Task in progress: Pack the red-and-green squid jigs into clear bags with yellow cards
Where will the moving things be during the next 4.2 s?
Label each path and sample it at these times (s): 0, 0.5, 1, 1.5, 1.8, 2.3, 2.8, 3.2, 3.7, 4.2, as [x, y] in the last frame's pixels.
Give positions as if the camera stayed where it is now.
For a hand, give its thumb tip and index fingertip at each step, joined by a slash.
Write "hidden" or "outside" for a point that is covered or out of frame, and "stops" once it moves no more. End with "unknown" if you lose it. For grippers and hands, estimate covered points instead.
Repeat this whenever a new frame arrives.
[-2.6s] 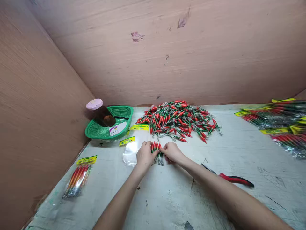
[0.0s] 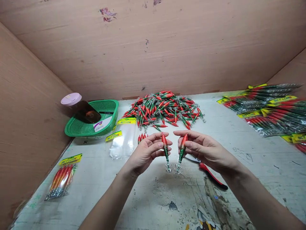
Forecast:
red-and-green squid jig: [165, 148] [156, 147] [150, 143] stops
red-and-green squid jig: [183, 148] [172, 149] [153, 143] stops
red-and-green squid jig: hidden hidden hidden hidden [162, 124] [164, 144] [164, 148] [155, 150] [145, 154] [154, 155]
red-and-green squid jig: hidden hidden hidden hidden [168, 137] [175, 145] [173, 148] [168, 148] [156, 143] [158, 141]
left hand: [167, 144]/[167, 135] [159, 144]/[159, 139] [149, 133]/[152, 129] [167, 126]/[165, 122] [165, 125]/[164, 122] [166, 144]/[169, 139] [167, 151]/[169, 139] [157, 151]/[158, 141] [146, 151]/[146, 145] [154, 152]/[154, 146]
right hand: [184, 143]/[175, 134] [167, 142]/[169, 139] [158, 131]/[159, 129] [159, 132]/[160, 128] [165, 138]/[167, 137] [174, 148]/[177, 151] [170, 151]/[175, 154] [165, 153]/[171, 154] [152, 139]/[157, 143] [205, 174]/[210, 168]

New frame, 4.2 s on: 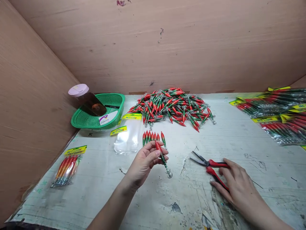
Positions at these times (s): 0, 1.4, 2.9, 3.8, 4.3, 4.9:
red-and-black pliers: [211, 167] [218, 193] [220, 196] [226, 208] [227, 210] [228, 205]
red-and-green squid jig: [161, 155] [180, 166] [179, 167] [180, 174] [181, 175] [176, 174]
left hand: [162, 151]/[161, 145] [188, 163]/[184, 157] [187, 165]/[182, 161] [183, 171]/[181, 167] [183, 172]/[182, 166] [175, 169]/[176, 163]
right hand: [213, 179]/[218, 172] [217, 203]/[218, 204] [216, 205]/[227, 212] [224, 222]/[227, 221] [225, 224]/[227, 224] [225, 217]/[227, 218]

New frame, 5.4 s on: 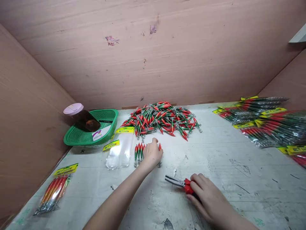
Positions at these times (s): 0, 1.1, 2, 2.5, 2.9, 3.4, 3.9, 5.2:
red-and-black pliers: [188, 186] [181, 194] stops
red-and-green squid jig: hidden [155, 126] [159, 146] [163, 152] [167, 156] [168, 158] [157, 149] hidden
red-and-green squid jig: hidden [182, 124] [198, 119] [184, 144] [176, 155] [177, 156] [161, 152] hidden
left hand: [159, 149]/[158, 142] [159, 126]/[159, 132] [162, 146]/[160, 141] [164, 147]/[165, 142] [168, 152]/[172, 144] [168, 151]/[171, 147] [157, 145]/[155, 140] [181, 142]/[180, 140]
right hand: [188, 191]/[188, 192] [179, 122]/[181, 124] [197, 114]/[195, 117] [184, 139]/[181, 136] [177, 150]/[175, 147] [175, 150]/[177, 148] [162, 145]/[163, 144] [187, 141]/[187, 140]

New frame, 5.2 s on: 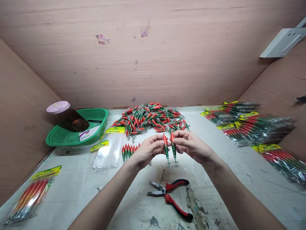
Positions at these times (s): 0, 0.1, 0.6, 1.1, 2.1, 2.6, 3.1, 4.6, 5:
red-and-green squid jig: [166, 147] [166, 148] [163, 150] [162, 150] [159, 150] stops
red-and-green squid jig: [174, 146] [173, 147] [171, 149] [169, 150] [159, 153] stops
red-and-green squid jig: hidden hidden hidden hidden [175, 134] [164, 129] [165, 123] [173, 153] [171, 153]
red-and-green squid jig: hidden hidden hidden hidden [186, 124] [183, 131] [197, 129] [203, 124] [203, 124]
left hand: [167, 142]/[167, 141] [167, 143]/[167, 141] [168, 145]/[167, 141] [167, 146]/[164, 144] [178, 140]/[177, 137] [164, 131]/[167, 128] [167, 125]/[168, 123] [177, 151]/[179, 149] [173, 151]/[177, 148]
right hand: [172, 141]/[173, 140] [172, 142]/[173, 142] [169, 145]/[171, 145] [166, 146]/[168, 147] [187, 128]/[186, 128] [182, 135]/[182, 133] [198, 129]/[197, 130] [180, 150]/[179, 150] [178, 150]/[176, 150]

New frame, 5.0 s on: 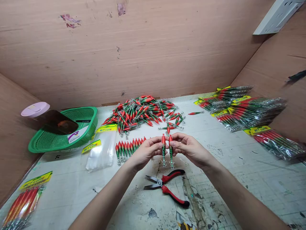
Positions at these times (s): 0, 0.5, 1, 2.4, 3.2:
red-and-green squid jig: [164, 146] [157, 145] [153, 147] stops
red-and-green squid jig: [171, 147] [168, 146] [157, 145] stops
red-and-green squid jig: hidden hidden hidden [160, 132] [161, 141]
left hand: [166, 144]/[170, 141] [160, 144]/[161, 140] [155, 140]/[156, 132] [162, 133]/[158, 130] [164, 144]/[164, 130]
right hand: [170, 143]/[169, 142] [160, 142]/[167, 142] [163, 137]/[164, 138] [200, 139]/[198, 136] [197, 141]/[191, 132]

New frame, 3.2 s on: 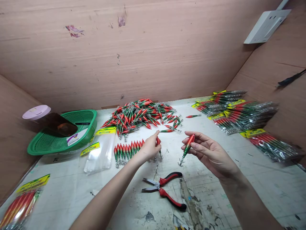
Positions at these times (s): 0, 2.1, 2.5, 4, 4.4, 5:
red-and-black pliers: [162, 187] [193, 198] [195, 217] [198, 204] [168, 211] [165, 206]
red-and-green squid jig: [188, 146] [153, 175] [153, 180] hidden [162, 166] [167, 145]
left hand: [162, 146]/[162, 132] [156, 167]/[151, 161] [160, 174]/[154, 170] unknown
right hand: [192, 143]/[187, 134] [193, 212]/[195, 211] [196, 229]/outside [187, 215]/[191, 208] [164, 216]/[169, 208] [167, 203]/[166, 207]

